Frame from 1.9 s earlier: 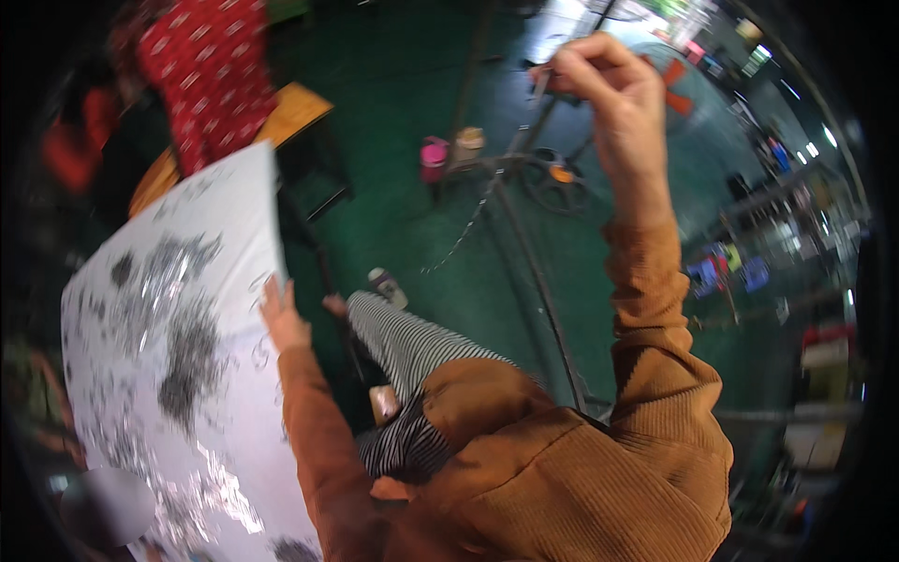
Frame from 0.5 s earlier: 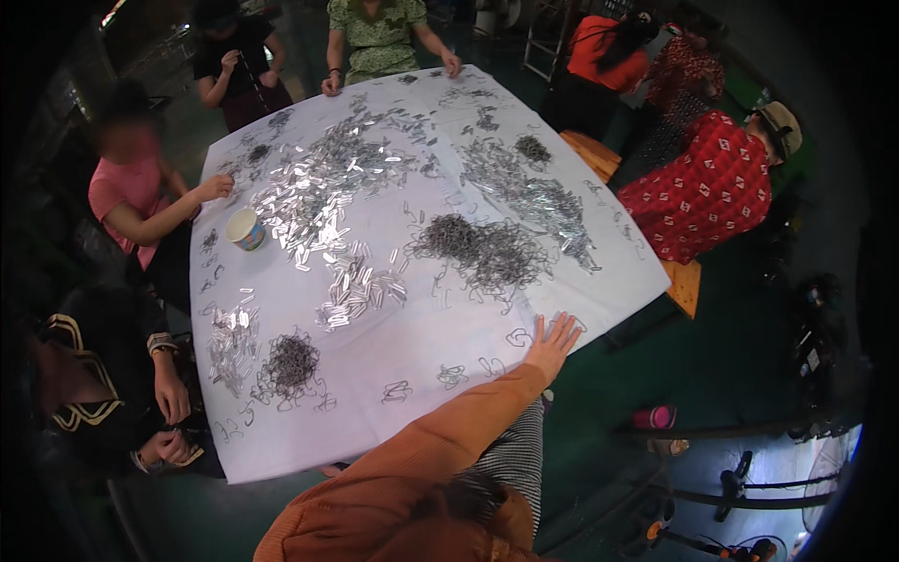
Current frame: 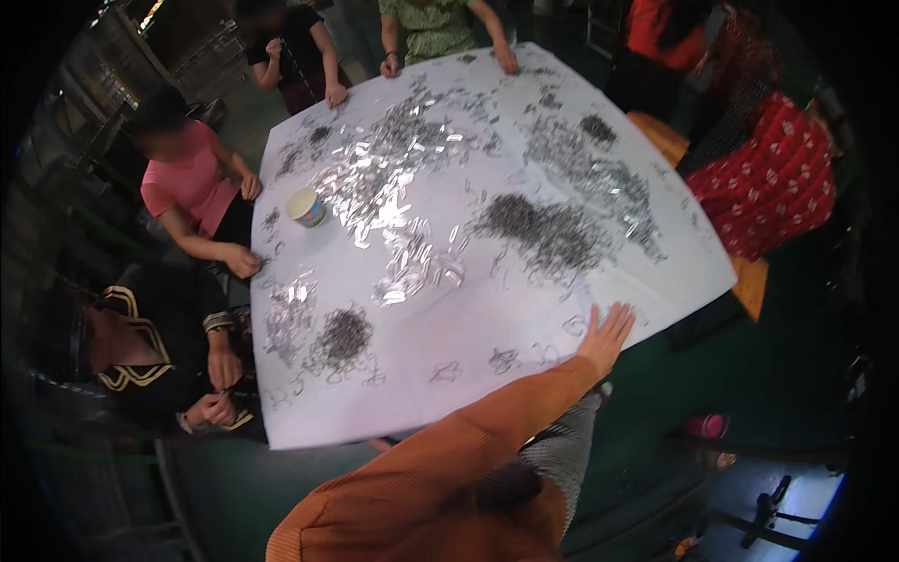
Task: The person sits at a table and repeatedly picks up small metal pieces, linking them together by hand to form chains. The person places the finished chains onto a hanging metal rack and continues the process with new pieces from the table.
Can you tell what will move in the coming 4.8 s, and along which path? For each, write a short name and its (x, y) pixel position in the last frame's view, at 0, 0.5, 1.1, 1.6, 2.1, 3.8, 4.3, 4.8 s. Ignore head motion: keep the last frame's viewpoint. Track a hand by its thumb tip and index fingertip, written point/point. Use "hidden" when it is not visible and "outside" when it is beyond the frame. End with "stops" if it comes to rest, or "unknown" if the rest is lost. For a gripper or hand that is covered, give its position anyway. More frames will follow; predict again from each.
left hand: (607, 364)/(629, 316) (615, 366)/(639, 330) (630, 353)/(649, 324) (629, 359)/(650, 333) (629, 363)/(650, 340) (626, 347)/(648, 317) (633, 346)/(656, 325) (609, 338)/(647, 311)

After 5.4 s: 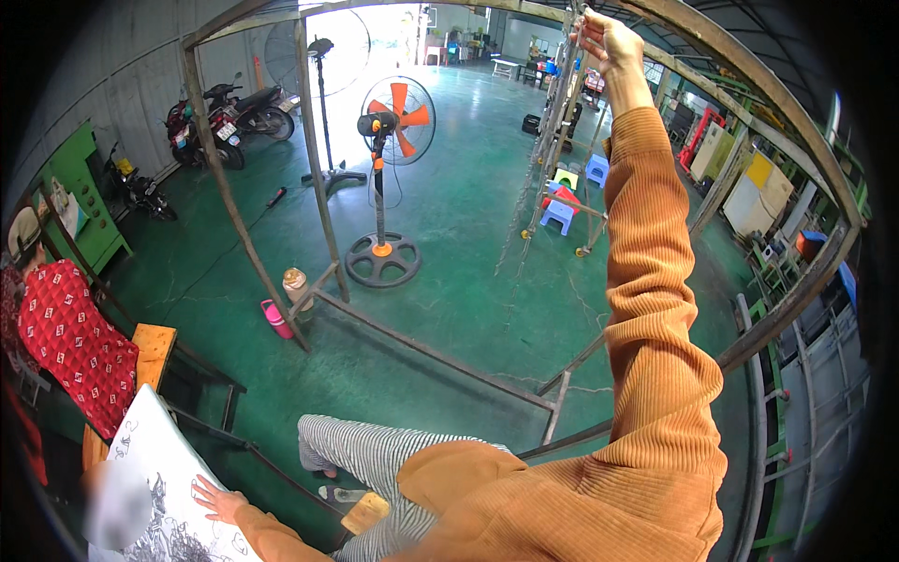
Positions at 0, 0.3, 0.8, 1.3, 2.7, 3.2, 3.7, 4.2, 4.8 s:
long metal chain: (549, 155) (545, 156) (494, 229) (494, 229) (494, 229) hidden hidden hidden hidden
short chain of metal hooks and clips: hidden hidden hidden hidden (503, 292) (496, 309) (286, 460) outside outside
left hand: (231, 504)/(195, 476) (230, 508)/(195, 479) (223, 509)/(191, 483) (224, 506)/(193, 481) (224, 507)/(194, 483) (240, 497)/(204, 485) (242, 546)/(221, 540) outside outside

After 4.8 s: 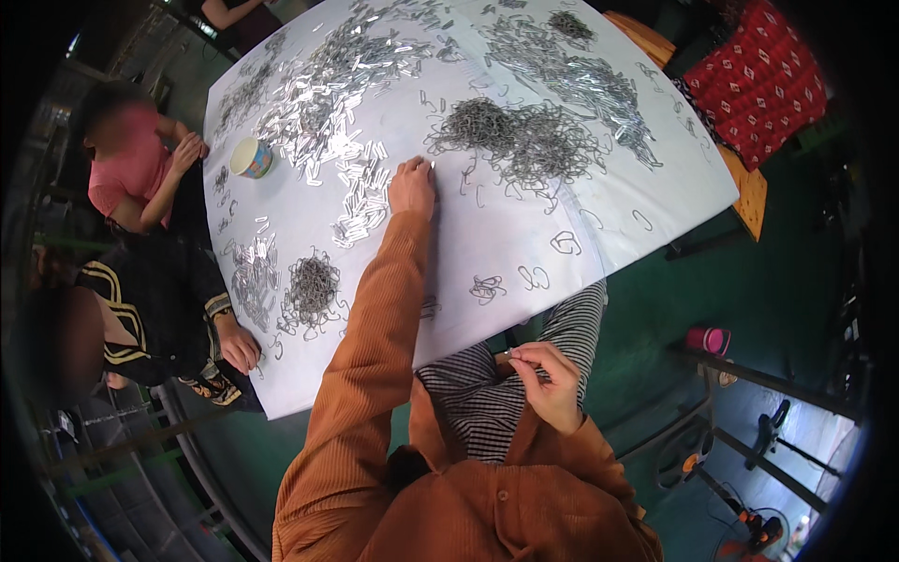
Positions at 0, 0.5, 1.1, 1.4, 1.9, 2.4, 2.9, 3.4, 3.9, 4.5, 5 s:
short chain of metal hooks and clips: (510, 354) (503, 375) (474, 276) (456, 274) (400, 275) (366, 291) (361, 309) (378, 300) (453, 292) (529, 319) (522, 352)
flat silver clip: (431, 166) (436, 192) (466, 263) hidden hidden hidden hidden hidden hidden hidden hidden
curved wire hook: hidden hidden hidden hidden (473, 226) (464, 244) (468, 250) (472, 257) (478, 268) hidden hidden
left hand: (430, 172)/(428, 165) (431, 202)/(433, 195) (466, 274)/(467, 259) (447, 279)/(446, 266) (394, 282)/(390, 269) (354, 298)/(347, 283) (358, 316)/(350, 303) (373, 308)/(369, 293) (449, 299)/(443, 282) (513, 330)/(520, 312) (416, 208)/(420, 202)
right hand: (516, 359)/(521, 355) (510, 377)/(517, 375) (485, 287)/(487, 285) (477, 274)/(479, 264) (496, 200)/(476, 188) (473, 243)/(476, 241) (419, 191)/(418, 190) (436, 186)/(429, 184) (482, 269)/(478, 266) (535, 323)/(542, 318) (527, 357)/(533, 354)

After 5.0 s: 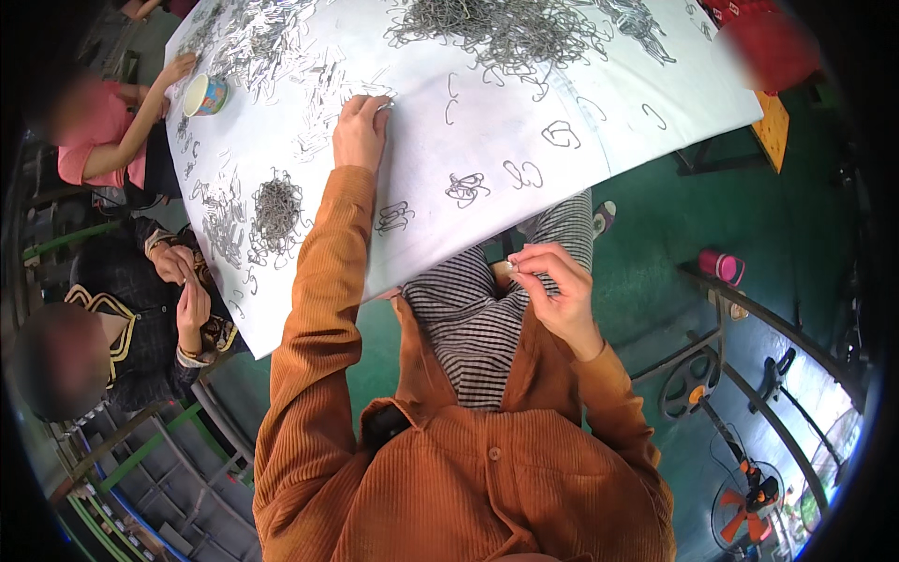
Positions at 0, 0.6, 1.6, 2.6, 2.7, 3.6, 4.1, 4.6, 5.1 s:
short chain of metal hooks and clips: (511, 266) (504, 239) (503, 266) (509, 251) (515, 252) (512, 256) (513, 228) (524, 261) (517, 261)
flat silver clip: (389, 104) (501, 220) hidden hidden hidden hidden hidden hidden hidden
curved wire hook: (449, 111) (449, 111) (438, 107) (519, 246) (520, 248) hidden hidden hidden hidden
flat silver clip: hidden hidden hidden hidden hidden (459, 161) (510, 221) hidden hidden
left hand: (384, 109)/(387, 101) (499, 229)/(495, 214) (491, 269)/(495, 259) (503, 258)/(503, 246) (507, 259)/(508, 246) (452, 172)/(457, 159) (507, 229)/(509, 217) (514, 271)/(519, 257) unknown
right hand: (518, 272)/(524, 268) (511, 256)/(518, 251) (451, 112)/(457, 105) (527, 257)/(528, 248) (527, 253)/(527, 245) (526, 259)/(526, 257) (523, 242)/(523, 236) (500, 110)/(503, 112) (467, 118)/(464, 111)

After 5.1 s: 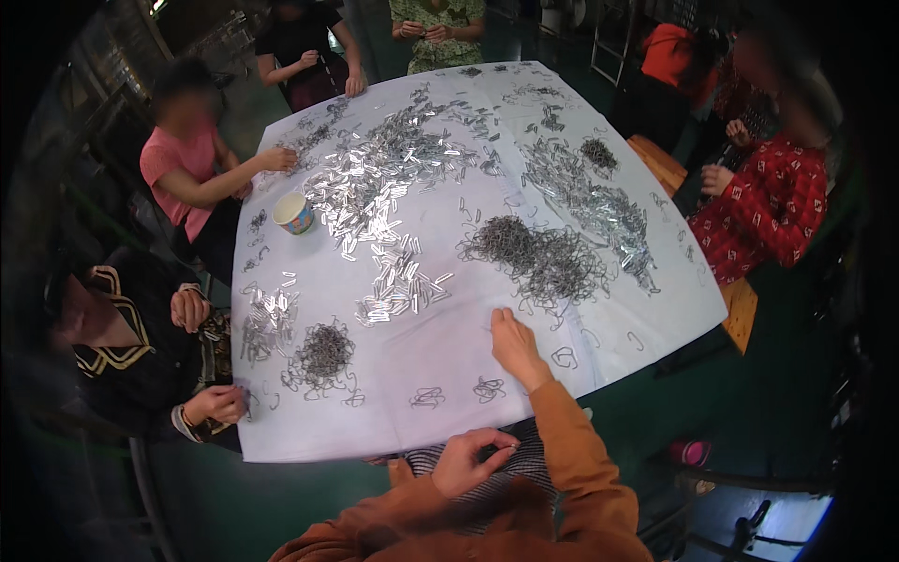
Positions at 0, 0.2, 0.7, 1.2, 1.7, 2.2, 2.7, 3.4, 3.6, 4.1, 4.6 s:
curved wire hook: (498, 313) (498, 313) (476, 316) (530, 437) (525, 445) hidden hidden hidden hidden hidden hidden
right hand: (498, 331)/(497, 325) (506, 334)/(505, 330) (481, 315)/(482, 310) (541, 434)/(540, 432) (528, 449)/(534, 446) (523, 452)/(531, 449) (522, 457)/(528, 456) (519, 449)/(526, 445) (518, 442)/(524, 439) (517, 450)/(522, 447) (519, 441)/(525, 439)

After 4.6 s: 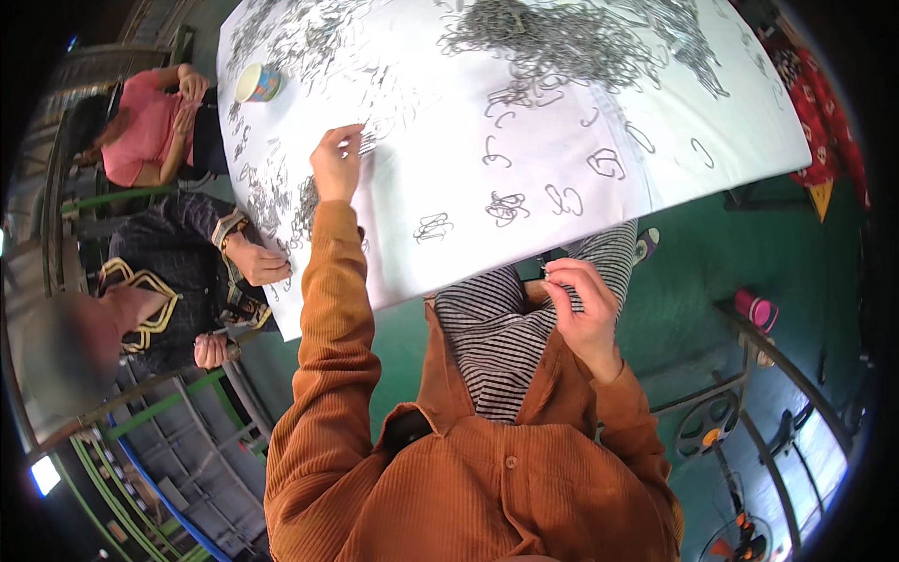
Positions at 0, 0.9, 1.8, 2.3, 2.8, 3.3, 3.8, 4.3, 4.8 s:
short chain of metal hooks and clips: (544, 268) (535, 277) (529, 264) (528, 283) (530, 281) (542, 278) stops
flat silver clip: hidden (426, 144) (522, 249) hidden hidden hidden hidden hidden hidden
curved wire hook: (496, 160) (496, 160) (496, 160) (496, 160) (499, 132) (561, 245) (552, 275) hidden hidden
left hand: (359, 135)/(361, 127) (424, 152)/(424, 139) (519, 260)/(518, 243) (519, 286)/(519, 275) (526, 289)/(525, 282) (538, 289)/(537, 278) (535, 277)/(534, 266) stops
right hand: (549, 281)/(556, 279) (543, 283)/(547, 279) (534, 273)/(541, 271) (550, 241)/(550, 235) (501, 153)/(499, 144) (557, 245)/(559, 241) (552, 282)/(561, 280) (552, 277)/(572, 284) (548, 279)/(566, 288)

